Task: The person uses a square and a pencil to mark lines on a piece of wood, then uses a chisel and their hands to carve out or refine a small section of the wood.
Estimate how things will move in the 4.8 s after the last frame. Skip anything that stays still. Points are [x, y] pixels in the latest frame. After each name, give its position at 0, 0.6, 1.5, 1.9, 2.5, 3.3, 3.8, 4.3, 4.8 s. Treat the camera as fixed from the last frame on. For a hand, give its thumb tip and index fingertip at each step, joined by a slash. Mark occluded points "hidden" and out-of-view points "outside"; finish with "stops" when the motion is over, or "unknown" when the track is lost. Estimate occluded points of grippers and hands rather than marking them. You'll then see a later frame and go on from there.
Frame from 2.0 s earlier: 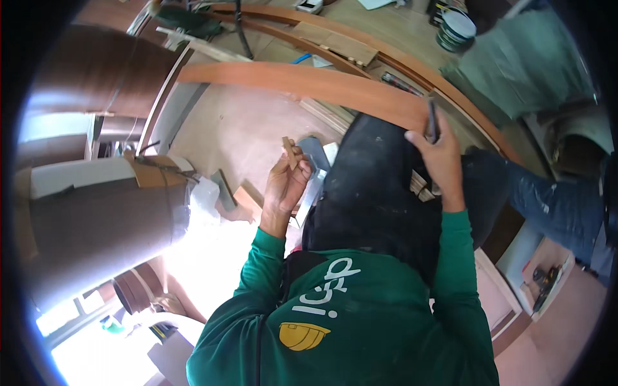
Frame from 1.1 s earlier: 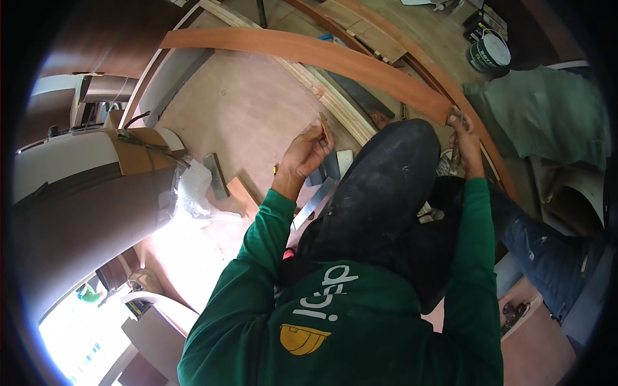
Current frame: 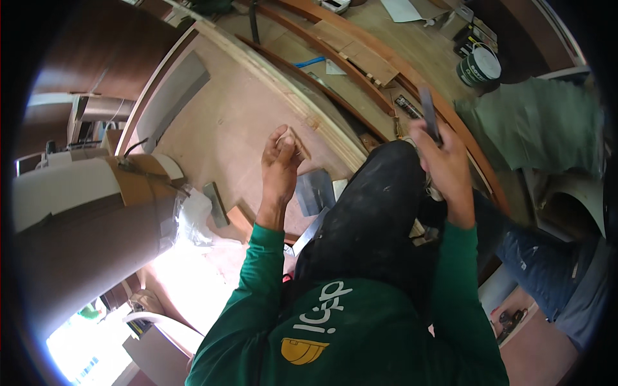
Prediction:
small thin wood piece: [299, 144] [318, 153] [330, 177] [346, 188] [357, 193] [377, 194] [362, 192] [359, 188] [365, 188]
wooden-handled chisel: [434, 135] [437, 199] [362, 204] [376, 210] [383, 217] [389, 223] [398, 216] [399, 198] [410, 209]
left hand: [289, 137]/[288, 127] [303, 145]/[301, 130] [308, 165]/[315, 138] [334, 181]/[323, 147] [316, 174]/[310, 148] [334, 191]/[345, 166] [340, 178]/[348, 170] [344, 181]/[348, 172] [340, 197]/[343, 184]
right hand: [417, 128]/[416, 129] [424, 180]/[412, 182] [342, 183]/[334, 185] [352, 192]/[348, 189] [368, 193]/[361, 196] [386, 197]/[372, 201] [389, 189]/[367, 190] [366, 192]/[371, 186] [396, 182]/[384, 187]

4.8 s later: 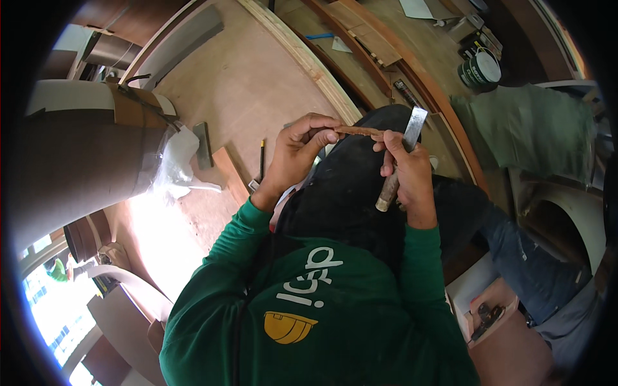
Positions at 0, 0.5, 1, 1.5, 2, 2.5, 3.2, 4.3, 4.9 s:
small thin wood piece: [358, 131] [365, 140] [355, 144] [339, 128] [320, 92] [317, 95] [308, 105] [291, 118] [289, 128]
wooden-handled chisel: [401, 160] [404, 151] [388, 141] [395, 140] [399, 149] [400, 150] [390, 150] [313, 133] [299, 124]
left hand: [333, 136]/[337, 124] [345, 158]/[353, 142] [344, 153]/[347, 139] [337, 138]/[339, 127] [321, 102]/[320, 95] [320, 103]/[318, 98] [306, 105]/[310, 103] [289, 119]/[288, 112] [285, 124]/[299, 124]
right hand: [389, 130]/[376, 137] [392, 126]/[380, 127] [372, 119]/[367, 130] [383, 116]/[376, 126] [378, 131]/[381, 137] [389, 132]/[381, 123] [381, 128]/[376, 125] [296, 114]/[300, 123] [290, 122]/[300, 121]

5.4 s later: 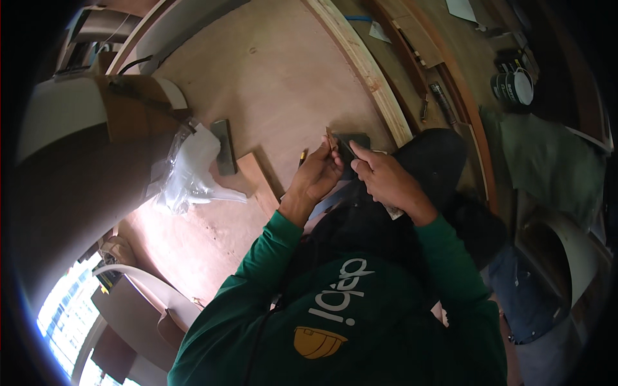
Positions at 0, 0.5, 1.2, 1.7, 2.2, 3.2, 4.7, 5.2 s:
small thin wood piece: [331, 143] [415, 131] [442, 154] [453, 197] [442, 205] [321, 119] [356, 130] [414, 148]
wooden-handled chisel: [368, 176] [451, 166] [458, 217] [468, 227] [451, 228] [339, 128] [328, 129] [328, 129]
flat rectangular wood block: [259, 183] [259, 183] [259, 183] [259, 183] [259, 183] [315, 117] [284, 173] [284, 173]
left hand: [325, 136]/[333, 137] [405, 123]/[414, 130] [439, 157]/[446, 139] [449, 193]/[457, 171] [314, 168]/[301, 145] [324, 144]/[306, 115] [347, 131]/[347, 122] [371, 113]/[356, 91]
right hand: [356, 156]/[356, 139] [449, 158]/[447, 138] [453, 215]/[462, 187] [461, 217]/[464, 207] [436, 212]/[437, 208] [312, 119]/[327, 121] [365, 139]/[350, 137] [483, 179]/[478, 161]

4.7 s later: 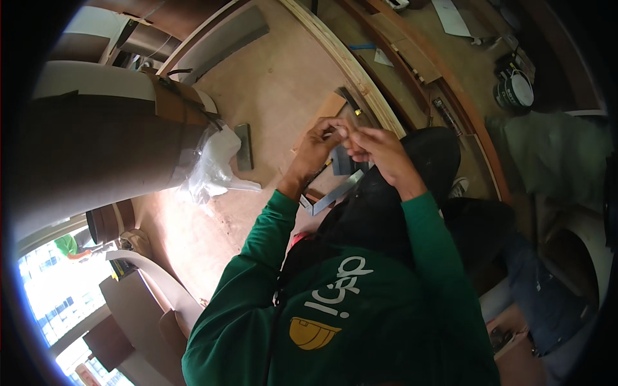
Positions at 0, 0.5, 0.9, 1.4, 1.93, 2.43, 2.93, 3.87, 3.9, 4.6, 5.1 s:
small thin wood piece: [351, 128] [402, 137] [444, 148] [494, 164] [494, 177] [491, 190] [470, 177] [481, 173] [481, 172] [478, 179] [468, 192]
left hand: [343, 129]/[344, 125] [369, 120]/[357, 104] [328, 144]/[319, 126] [327, 150]/[321, 131] [425, 180]/[432, 157] [489, 173]/[493, 160] [469, 153]/[472, 148] [462, 161]/[467, 160] [463, 161]/[467, 160] [475, 168]/[479, 165] [470, 183]/[469, 182]
right hand: [357, 133]/[347, 136] [480, 169]/[475, 154] [502, 180]/[497, 165] [500, 172]/[489, 153] [499, 183]/[494, 174] [496, 192]/[487, 187] [485, 198]/[473, 185] [493, 188]/[493, 176] [493, 187]/[493, 175] [485, 180]/[480, 174] [477, 191]/[472, 187]

